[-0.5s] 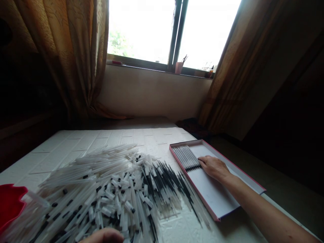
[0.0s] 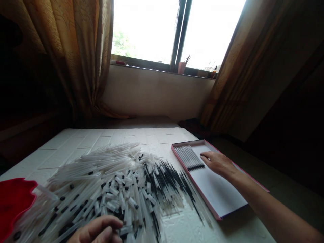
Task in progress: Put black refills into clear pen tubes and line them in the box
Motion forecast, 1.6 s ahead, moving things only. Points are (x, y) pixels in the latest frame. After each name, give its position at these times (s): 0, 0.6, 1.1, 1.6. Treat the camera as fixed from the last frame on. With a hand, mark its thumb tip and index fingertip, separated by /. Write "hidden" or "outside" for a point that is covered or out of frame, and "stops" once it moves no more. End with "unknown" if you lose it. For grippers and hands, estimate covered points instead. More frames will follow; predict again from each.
right hand: (200, 157)/(199, 156) (155, 183)/(156, 189) (148, 193)/(146, 197) (138, 217)/(139, 206)

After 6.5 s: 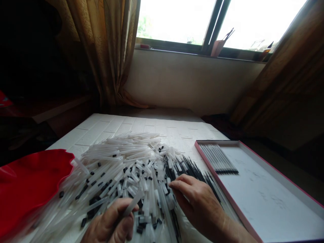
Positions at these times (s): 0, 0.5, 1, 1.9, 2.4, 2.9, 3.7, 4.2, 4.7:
clear pen tube: hidden hidden hidden (120, 187) (119, 186) (117, 187) (117, 186) (102, 177) (99, 171)
right hand: (176, 187)/(169, 191) (178, 191)/(174, 197) (183, 184)/(179, 189) (165, 219)/(164, 222) (149, 237)/(143, 223) unknown

